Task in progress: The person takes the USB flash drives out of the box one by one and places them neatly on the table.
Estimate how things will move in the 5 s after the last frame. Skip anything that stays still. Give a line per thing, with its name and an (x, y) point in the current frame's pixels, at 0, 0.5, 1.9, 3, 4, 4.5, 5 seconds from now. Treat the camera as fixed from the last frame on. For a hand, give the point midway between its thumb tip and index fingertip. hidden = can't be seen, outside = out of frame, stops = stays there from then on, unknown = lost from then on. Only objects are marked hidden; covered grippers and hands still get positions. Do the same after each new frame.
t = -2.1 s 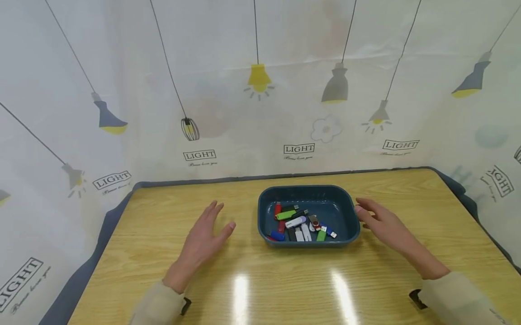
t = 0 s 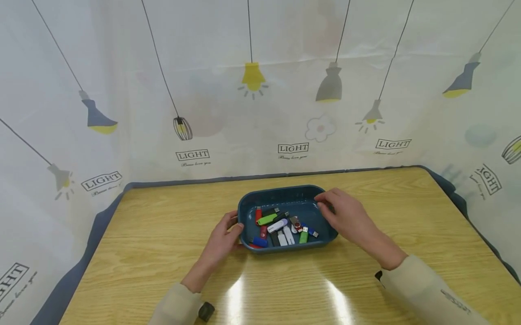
red and metal swivel USB drive: (296, 223) (296, 223) hidden (324, 206) (357, 207) (358, 218) (358, 219)
right hand: (315, 202) (298, 218) (291, 224) (322, 207) (350, 208) (353, 216) (354, 219)

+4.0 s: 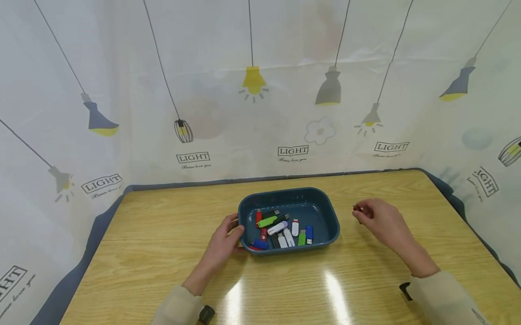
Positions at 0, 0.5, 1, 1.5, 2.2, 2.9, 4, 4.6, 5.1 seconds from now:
red and metal swivel USB drive: (357, 209) (358, 219) (358, 221) (357, 221) (360, 225) stops
right hand: (349, 210) (353, 218) (354, 221) (353, 221) (352, 209) (334, 205) (286, 222) (289, 213) (268, 212)

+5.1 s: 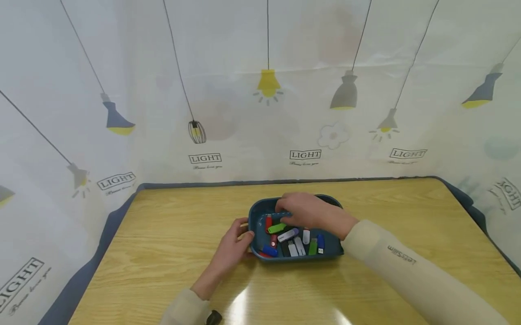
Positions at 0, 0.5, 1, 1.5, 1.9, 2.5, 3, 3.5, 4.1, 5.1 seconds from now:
dark blue plastic box: (297, 227) (297, 228) (303, 240) (306, 250) (306, 251) (307, 251) stops
lime green USB drive: (277, 228) (273, 229) (277, 238) (279, 249) (278, 247) (278, 236) (290, 221) (326, 209) (368, 206) (386, 225)
left hand: (254, 222) (254, 222) (258, 230) (259, 240) (260, 225) stops
right hand: (279, 215) (272, 224) (276, 239) (278, 244) (278, 243) (277, 238) (288, 223) (319, 208) (360, 204) (378, 221)

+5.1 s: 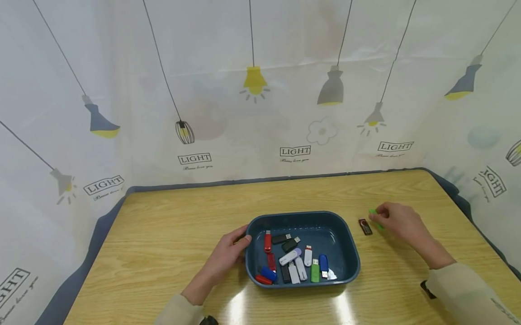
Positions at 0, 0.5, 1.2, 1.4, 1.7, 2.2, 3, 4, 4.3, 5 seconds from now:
right hand: (369, 214) (369, 217) (369, 219) (371, 218) (370, 211) (328, 210) (282, 245) (282, 260) (283, 260) (283, 252)

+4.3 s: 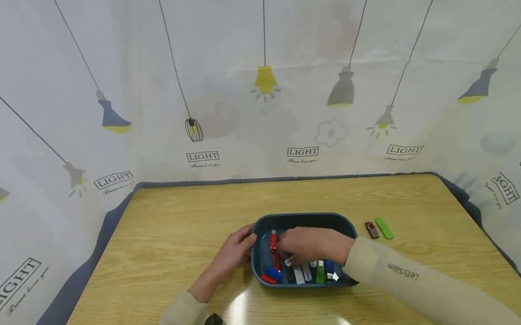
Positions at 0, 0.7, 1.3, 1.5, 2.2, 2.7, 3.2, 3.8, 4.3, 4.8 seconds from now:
white and purple USB drive: (291, 260) (289, 255) (304, 238) (316, 233) (357, 213) (382, 213) (395, 221) (397, 225) (398, 229) (398, 229)
right hand: (289, 260) (288, 252) (302, 236) (311, 232) (350, 211) (372, 209) (383, 215) (387, 217) stops

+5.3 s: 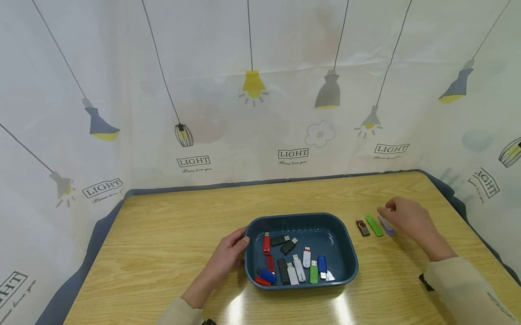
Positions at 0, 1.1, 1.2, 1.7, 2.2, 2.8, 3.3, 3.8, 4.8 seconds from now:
black USB drive: (288, 246) (288, 246) (288, 246) hidden hidden (284, 248) (284, 248) (285, 245) (335, 217)
right hand: (379, 208) (296, 229) (290, 235) (272, 242) (277, 244) (286, 246) (287, 245) (288, 242) (332, 220)

